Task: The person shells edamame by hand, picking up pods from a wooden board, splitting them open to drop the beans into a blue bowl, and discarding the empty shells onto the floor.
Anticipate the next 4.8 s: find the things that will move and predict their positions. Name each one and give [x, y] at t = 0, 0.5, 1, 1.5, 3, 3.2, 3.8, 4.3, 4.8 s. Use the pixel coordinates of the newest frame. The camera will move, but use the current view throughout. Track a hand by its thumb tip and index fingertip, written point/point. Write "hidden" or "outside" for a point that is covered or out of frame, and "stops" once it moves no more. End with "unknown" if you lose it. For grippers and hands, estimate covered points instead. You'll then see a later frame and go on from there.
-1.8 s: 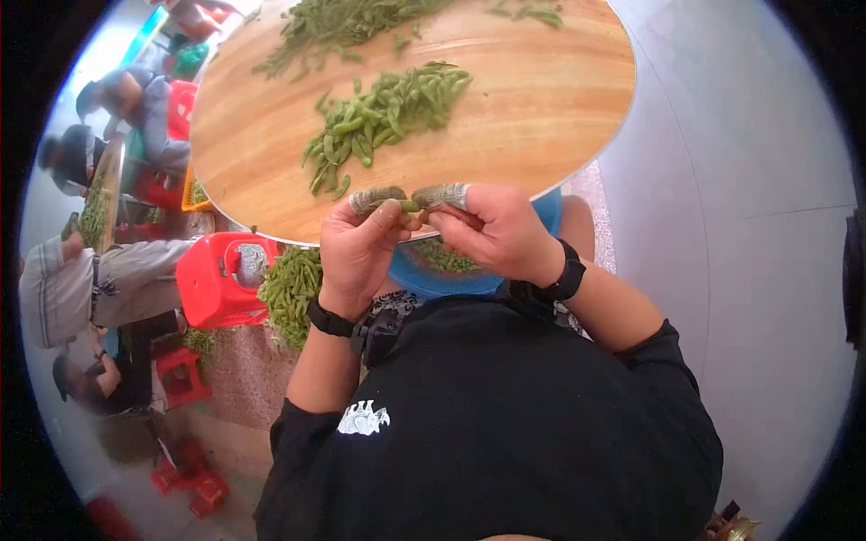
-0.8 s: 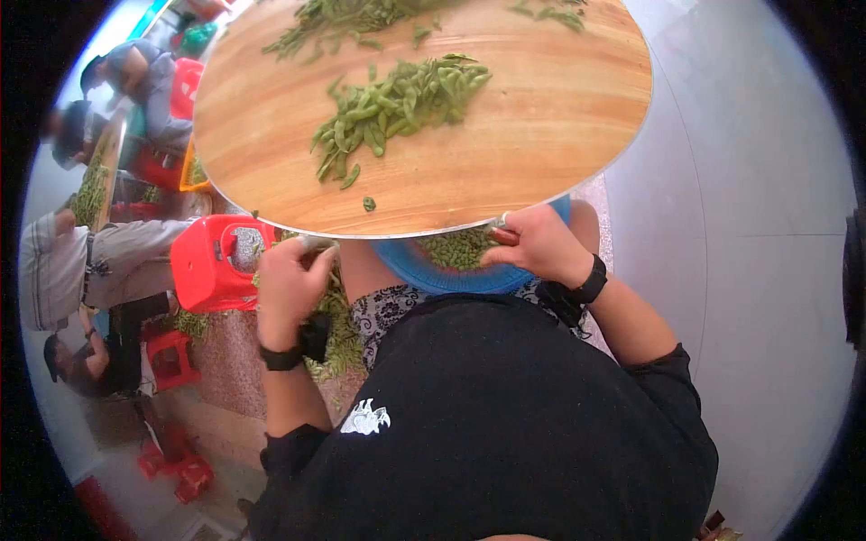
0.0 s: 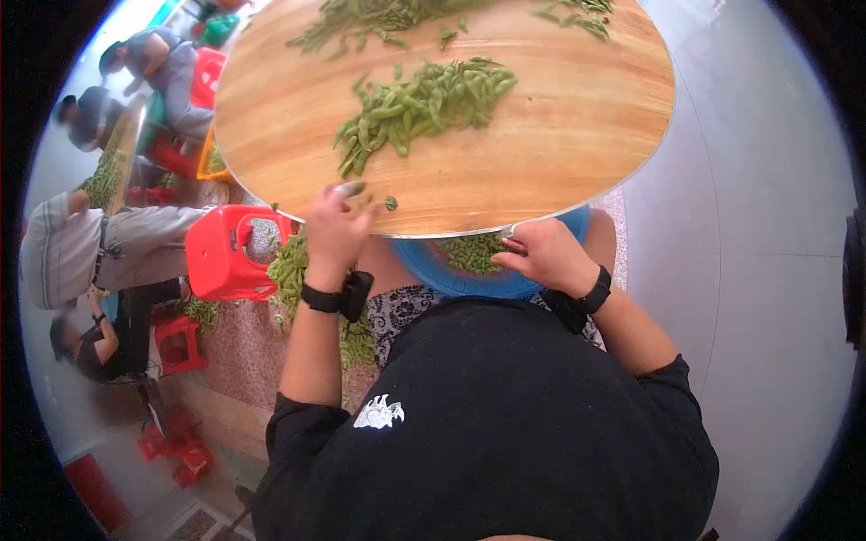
green edamame pod: hidden hidden [337, 157] [458, 186] [467, 213] [468, 224] hidden hidden hidden
left hand: [371, 202]/[362, 191] [274, 237]/[268, 230] [345, 168]/[345, 172] [443, 187]/[447, 168] [469, 214]/[482, 211] [473, 231]/[483, 233] [373, 212]/[351, 178] [363, 207]/[369, 198] [342, 147]/[334, 125]
right hand: [498, 261]/[526, 251] [499, 269]/[522, 257] [502, 260]/[522, 253] [494, 207]/[489, 202] [483, 229]/[505, 226] [483, 243]/[515, 240] [470, 123]/[478, 116] [479, 120]/[496, 113] [506, 86]/[509, 79]

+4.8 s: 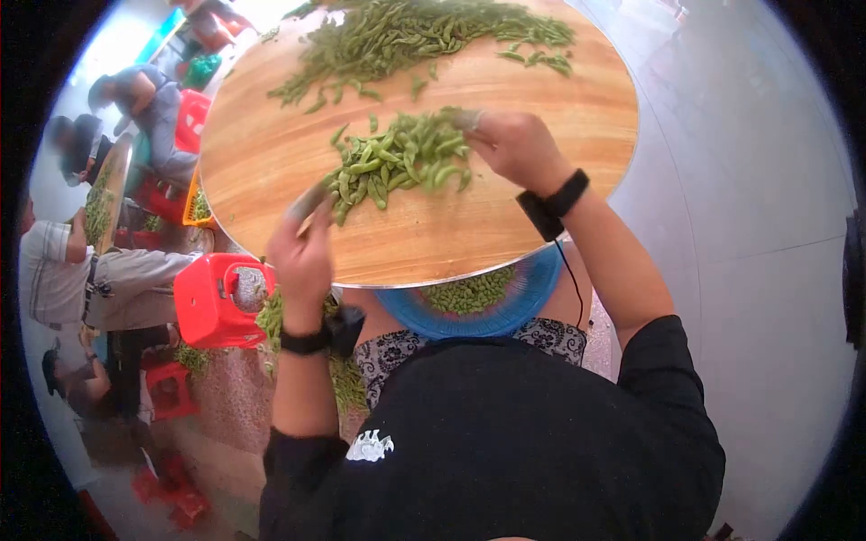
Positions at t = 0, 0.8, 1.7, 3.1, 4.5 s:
green edamame pod: [329, 188] [422, 252] [425, 256] [446, 256] [453, 247]
left hand: [324, 207]/[316, 185] [407, 248]/[415, 245] [416, 257]/[424, 246] [445, 259]/[448, 233] [452, 256]/[452, 257]
right hand: [472, 139]/[474, 131] [465, 272]/[466, 270] [459, 274]/[472, 273] [466, 262]/[474, 274] [482, 239]/[479, 219]

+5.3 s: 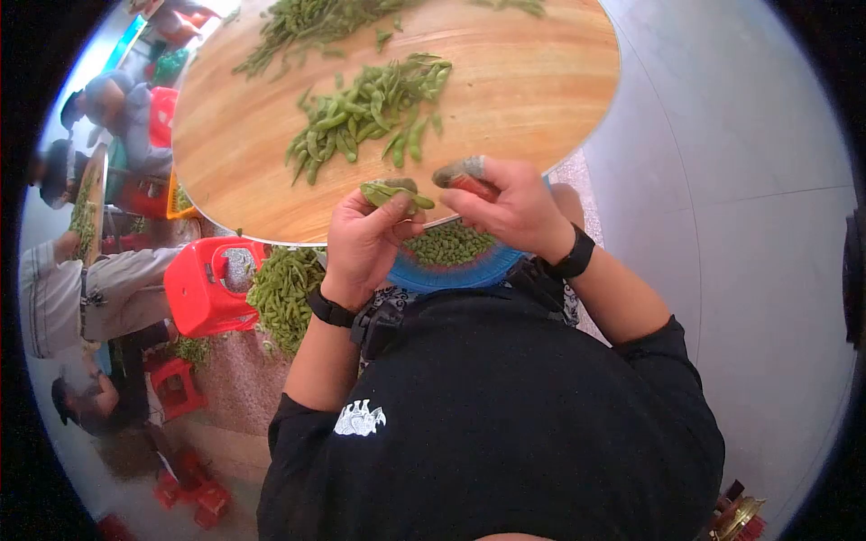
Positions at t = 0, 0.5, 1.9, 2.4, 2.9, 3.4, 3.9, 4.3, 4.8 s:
green edamame pod: [396, 196] [403, 189] [395, 219] [381, 192] [383, 199] [384, 205] [388, 204] [402, 217] hidden
left hand: [397, 199]/[406, 186] [399, 186]/[414, 179] [428, 225]/[422, 206] [410, 206]/[407, 185] [415, 215]/[410, 192] [410, 216]/[415, 194] [413, 202]/[416, 189] [426, 216]/[426, 209] [280, 280]/[263, 250]
right hand: [449, 207]/[444, 191] [448, 203]/[444, 189] [443, 214]/[449, 222] [434, 217]/[443, 208] [439, 223]/[468, 214] [435, 211]/[459, 205] [430, 224]/[437, 207] [439, 217]/[440, 198] [440, 120]/[443, 116]

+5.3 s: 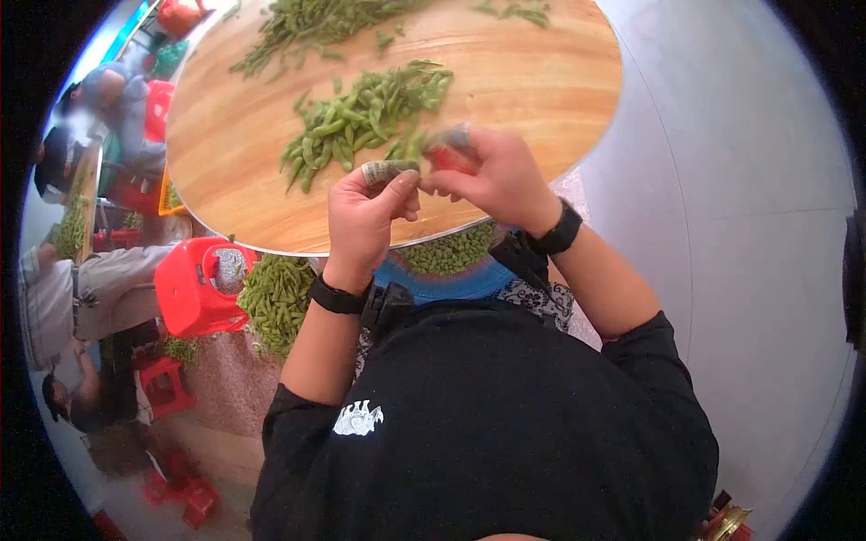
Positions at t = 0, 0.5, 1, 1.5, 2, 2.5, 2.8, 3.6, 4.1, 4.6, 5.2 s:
green edamame pod: [418, 165] [425, 189] [440, 222] [291, 268] hidden hidden hidden hidden hidden hidden hidden
green edamame pod: [415, 153] [415, 153] [415, 153] [413, 155] [393, 159] [410, 157] [417, 166] [406, 158] [418, 167] [417, 187] [420, 196]
left hand: [411, 175]/[414, 170] [404, 179]/[409, 179] [429, 235]/[434, 226] [276, 254]/[285, 240] [367, 174]/[380, 165] [395, 149]/[399, 145] [401, 154]/[404, 145] [428, 162]/[424, 161] [424, 172]/[430, 166] [418, 195]/[429, 186] [414, 195]/[428, 186]
right hand: [434, 176]/[430, 152] [450, 206]/[463, 209] [445, 220]/[452, 237] [409, 189]/[429, 168] [424, 162]/[426, 165] [446, 172]/[464, 177] [450, 173]/[465, 181] [449, 181]/[472, 185] [457, 186]/[473, 179] [446, 194]/[463, 199] [438, 189]/[442, 201]

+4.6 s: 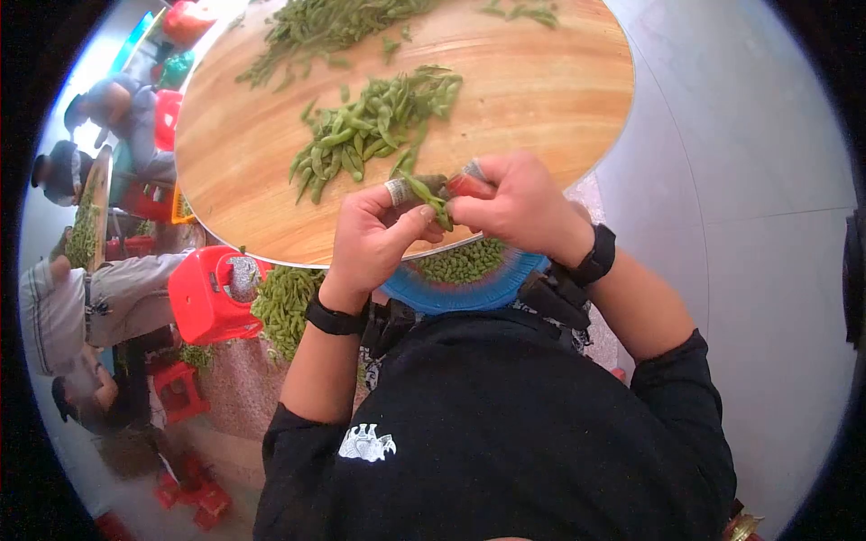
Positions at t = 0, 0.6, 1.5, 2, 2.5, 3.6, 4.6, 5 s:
green edamame pod: [428, 199] [431, 207] [433, 230] [415, 233] [426, 243] [373, 271] hidden hidden
green edamame pod: [405, 162] [405, 162] [405, 162] [405, 162] [405, 162] [405, 162] [431, 188] [427, 191]
left hand: [428, 208]/[439, 198] [425, 206]/[439, 197] [441, 239]/[437, 240] [409, 229]/[414, 223] [431, 245]/[427, 228] [378, 263]/[376, 249] [411, 183]/[420, 174] [419, 190]/[425, 179]
right hand: [458, 206]/[475, 211] [449, 200]/[453, 212] [460, 237]/[444, 216] [476, 254]/[467, 236] [449, 267]/[457, 243] [403, 264]/[408, 238] [465, 197]/[459, 187] [470, 203]/[465, 197]

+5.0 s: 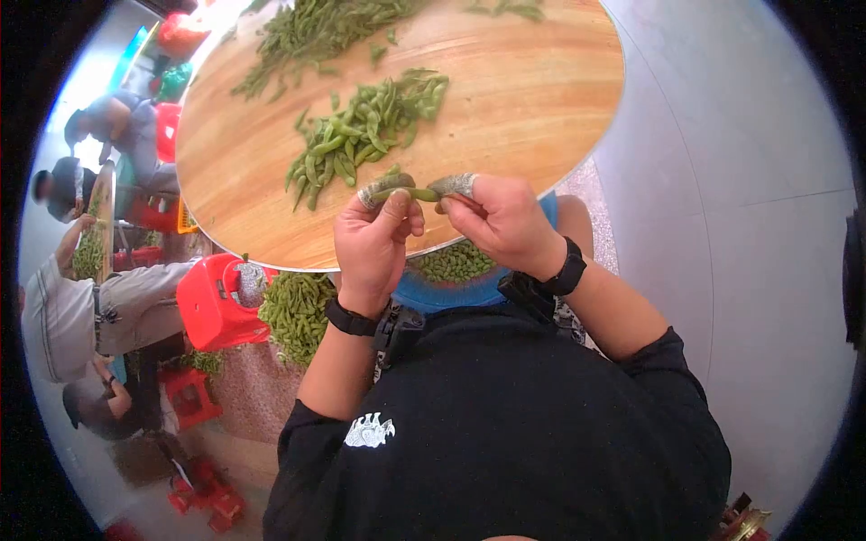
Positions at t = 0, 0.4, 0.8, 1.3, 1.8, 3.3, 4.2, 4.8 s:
green edamame pod: [413, 193] [418, 207] [419, 213] [425, 237] [417, 224] [251, 297] hidden hidden
green edamame pod: [390, 173] [390, 173] [390, 173] [390, 173] [390, 173] [387, 214] [393, 213] [429, 255]
left hand: [399, 193]/[405, 183] [421, 207]/[422, 198] [417, 218]/[424, 213] [421, 233]/[428, 230] [414, 231]/[423, 224] [254, 299]/[240, 311] [388, 215]/[392, 202] [416, 258]/[420, 249]
right hand: [451, 203]/[446, 197] [451, 208]/[458, 217] [447, 205]/[444, 221] [429, 266]/[414, 227] [433, 257]/[437, 221] [411, 211]/[411, 199] [437, 223]/[439, 220] [434, 247]/[447, 257]

